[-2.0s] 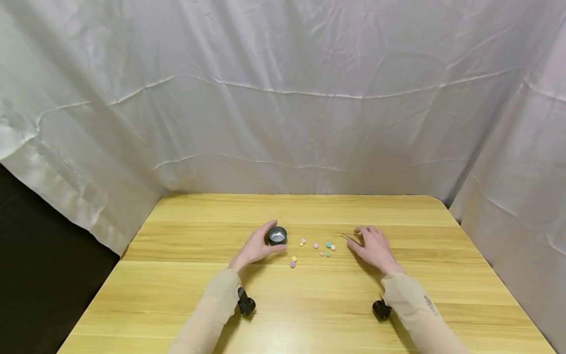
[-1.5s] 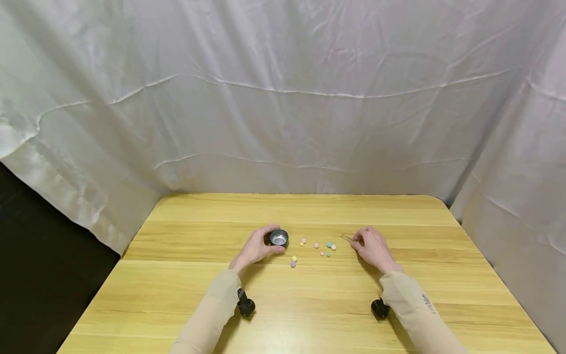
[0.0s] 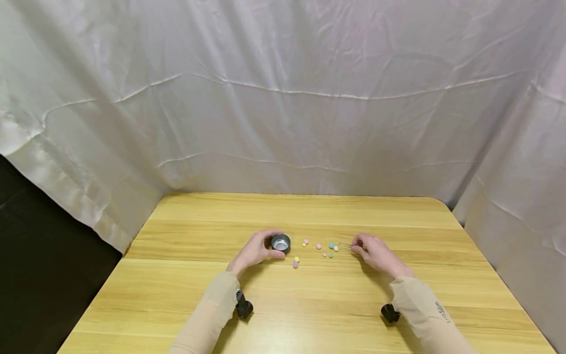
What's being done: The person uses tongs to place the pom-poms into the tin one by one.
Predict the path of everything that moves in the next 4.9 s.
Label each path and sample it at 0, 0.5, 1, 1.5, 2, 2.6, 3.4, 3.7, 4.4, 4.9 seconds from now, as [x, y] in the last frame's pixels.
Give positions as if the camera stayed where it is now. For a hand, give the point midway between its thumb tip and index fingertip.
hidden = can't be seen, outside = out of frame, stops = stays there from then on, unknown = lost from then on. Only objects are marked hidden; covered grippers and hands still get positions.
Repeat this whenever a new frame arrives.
small metal tongs: [349, 245] [348, 247] [347, 249] [346, 248] [345, 247] [347, 243] [324, 236] [308, 237] [296, 238] [295, 237]
white pom-pom: [336, 249] [336, 249] [336, 249] [336, 249] [335, 249] [335, 243] [311, 236] [297, 237] [285, 239] hidden
right hand: [354, 248] [354, 250] [353, 252] [351, 249] [351, 250] [352, 246] [329, 239] [314, 239] [301, 239] [300, 239]

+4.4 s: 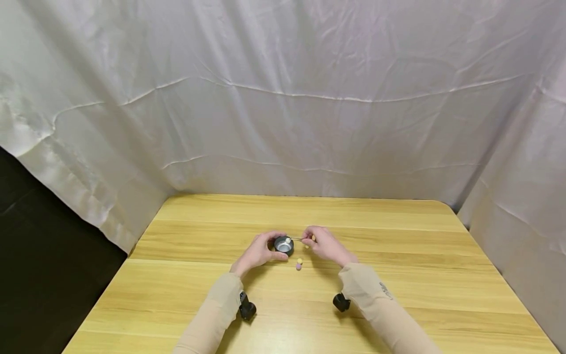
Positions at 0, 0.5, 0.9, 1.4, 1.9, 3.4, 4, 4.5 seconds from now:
small metal tongs: [299, 240] [298, 239] [326, 237] [345, 243] [345, 246] [346, 246] [342, 242] [334, 240]
teal pom-pom: [334, 248] [334, 248] [334, 248] [334, 248] [334, 248] [335, 247] [331, 241] [323, 240]
right hand: [304, 241] [303, 241] [330, 241] [350, 247] [350, 248] [351, 248] [348, 245] [340, 242]

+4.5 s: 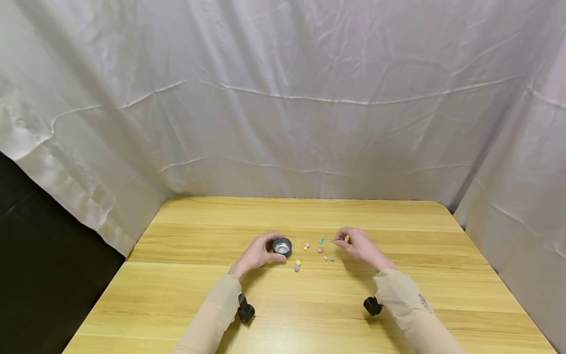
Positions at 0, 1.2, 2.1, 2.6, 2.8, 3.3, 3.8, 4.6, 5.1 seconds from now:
small metal tongs: [332, 241] [308, 239] [299, 240] [297, 239] [297, 239] [326, 241] [331, 246] stops
teal pom-pom: [321, 241] [298, 239] [288, 241] [287, 248] stops
right hand: [338, 243] [313, 242] [304, 242] [302, 241] [303, 241] [331, 244] [337, 249] stops

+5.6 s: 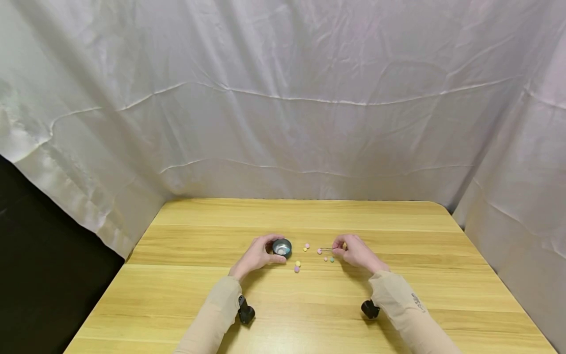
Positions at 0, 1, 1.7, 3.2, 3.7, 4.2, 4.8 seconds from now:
small metal tongs: [330, 249] [328, 247] [315, 244] [296, 243] [315, 241] stops
pink pom-pom: [319, 251] [316, 248] [304, 244] [285, 246] hidden hidden hidden
right hand: [336, 251] [334, 249] [320, 246] [301, 244] [320, 244] stops

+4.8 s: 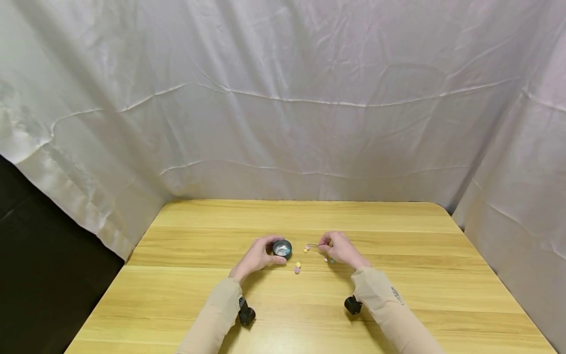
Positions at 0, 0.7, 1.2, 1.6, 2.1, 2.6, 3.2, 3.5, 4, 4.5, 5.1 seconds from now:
small metal tongs: [317, 246] [319, 246] [319, 243] [317, 246] [317, 244] [314, 242] [305, 242] [301, 243] [299, 244] [307, 243] [316, 247]
pale pink pom-pom: [309, 247] [309, 247] [309, 247] [309, 247] [307, 244] [305, 241] [295, 242] [291, 243] [288, 244] hidden hidden
right hand: [322, 248] [323, 247] [323, 247] [321, 248] [322, 245] [318, 243] [308, 244] [306, 245] [303, 245] [310, 245] [319, 249]

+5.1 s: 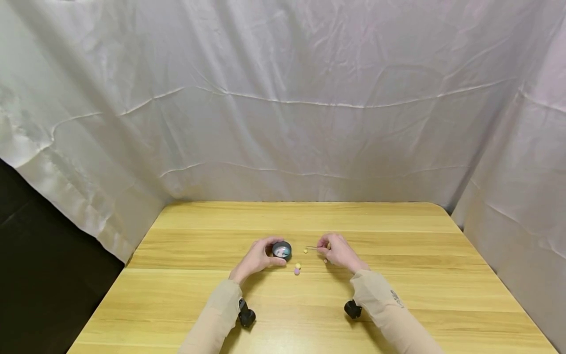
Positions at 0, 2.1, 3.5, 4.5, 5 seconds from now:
small metal tongs: [316, 248] [312, 246] [297, 246] [335, 253] [342, 259]
small yellow pom-pom: [306, 251] [302, 246] [287, 246] hidden hidden
right hand: [319, 250] [315, 247] [301, 247] [339, 255] [346, 261]

